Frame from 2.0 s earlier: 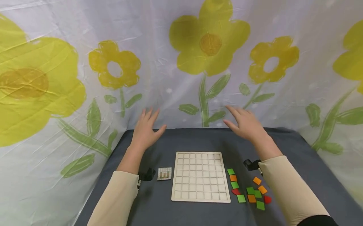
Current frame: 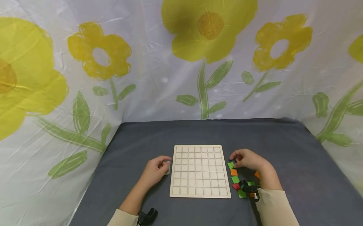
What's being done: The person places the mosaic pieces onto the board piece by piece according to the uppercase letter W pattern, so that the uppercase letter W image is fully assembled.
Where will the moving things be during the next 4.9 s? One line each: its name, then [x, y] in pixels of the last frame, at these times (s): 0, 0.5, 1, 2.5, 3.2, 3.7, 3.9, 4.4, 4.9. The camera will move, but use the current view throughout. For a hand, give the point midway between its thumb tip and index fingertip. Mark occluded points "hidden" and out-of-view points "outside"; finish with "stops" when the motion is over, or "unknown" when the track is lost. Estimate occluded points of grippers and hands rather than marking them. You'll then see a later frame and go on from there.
green square tile: [231, 165] [230, 164] [228, 164] [221, 152] [212, 157] [211, 159] stops
left hand: [168, 160] [171, 174] stops
right hand: [226, 162] [226, 163] [223, 162] [217, 152] [208, 157] [206, 159] stops

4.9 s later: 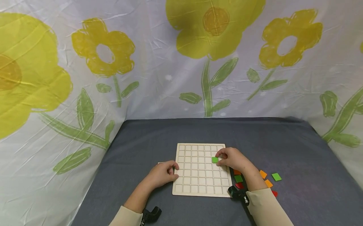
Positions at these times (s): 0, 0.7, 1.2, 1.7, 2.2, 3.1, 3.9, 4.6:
left hand: [174, 172] [174, 172] [174, 171] [175, 171] [174, 171] [175, 171] [184, 184] [174, 176]
right hand: [211, 160] [211, 160] [216, 154] [222, 150] [231, 155] [234, 169] stops

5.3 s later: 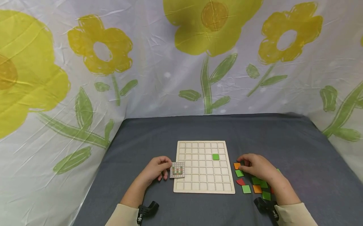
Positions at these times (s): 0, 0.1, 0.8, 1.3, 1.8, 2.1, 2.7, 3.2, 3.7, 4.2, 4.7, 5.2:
small letter W pattern card: [178, 170] [178, 169] [174, 162] [172, 162] [167, 161] stops
orange square tile: [237, 166] [238, 166] [237, 164] [240, 161] [231, 156] [228, 156] [222, 160] [217, 164] stops
left hand: [169, 163] [169, 163] [164, 157] [162, 156] [161, 155] [171, 167] [165, 160] [172, 162] [179, 187] stops
right hand: [232, 164] [232, 164] [233, 164] [236, 161] [227, 157] [224, 157] [219, 159] [215, 163] [214, 164] stops

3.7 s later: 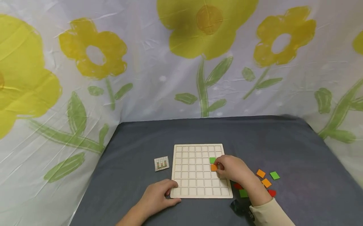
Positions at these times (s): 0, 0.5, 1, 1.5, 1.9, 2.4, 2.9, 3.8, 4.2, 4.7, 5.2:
green square tile: [237, 176] [237, 176] [237, 176] [237, 176] [237, 176] [237, 176] [237, 176] [236, 175] [237, 172] [227, 167] [217, 171]
right hand: [211, 167] [211, 167] [209, 167] [209, 167] [209, 167] [219, 159] [235, 158] [233, 175] [233, 173] [224, 167] [215, 170]

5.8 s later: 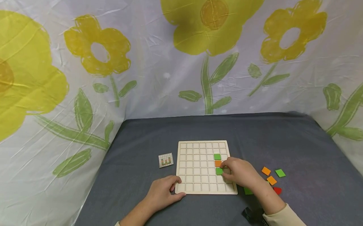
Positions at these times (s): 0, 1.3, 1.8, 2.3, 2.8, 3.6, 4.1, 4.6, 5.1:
red quarter-circle tile: [243, 183] [243, 183] [241, 174] [242, 170] [238, 163] [222, 174] [220, 178] stops
right hand: [218, 170] [231, 173] [237, 175] [238, 172] [233, 162] [218, 171] [217, 175] stops

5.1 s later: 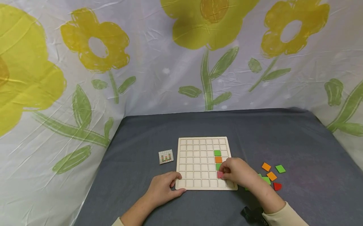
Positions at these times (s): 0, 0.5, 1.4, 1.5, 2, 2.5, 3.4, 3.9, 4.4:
green square tile: [281, 169] [281, 169] [281, 169] [281, 169] [281, 169] [279, 166] [262, 141] [229, 151] [212, 170]
right hand: [216, 174] [216, 174] [239, 154] [245, 153] [273, 164] [274, 167] [257, 143] [226, 153] [209, 169]

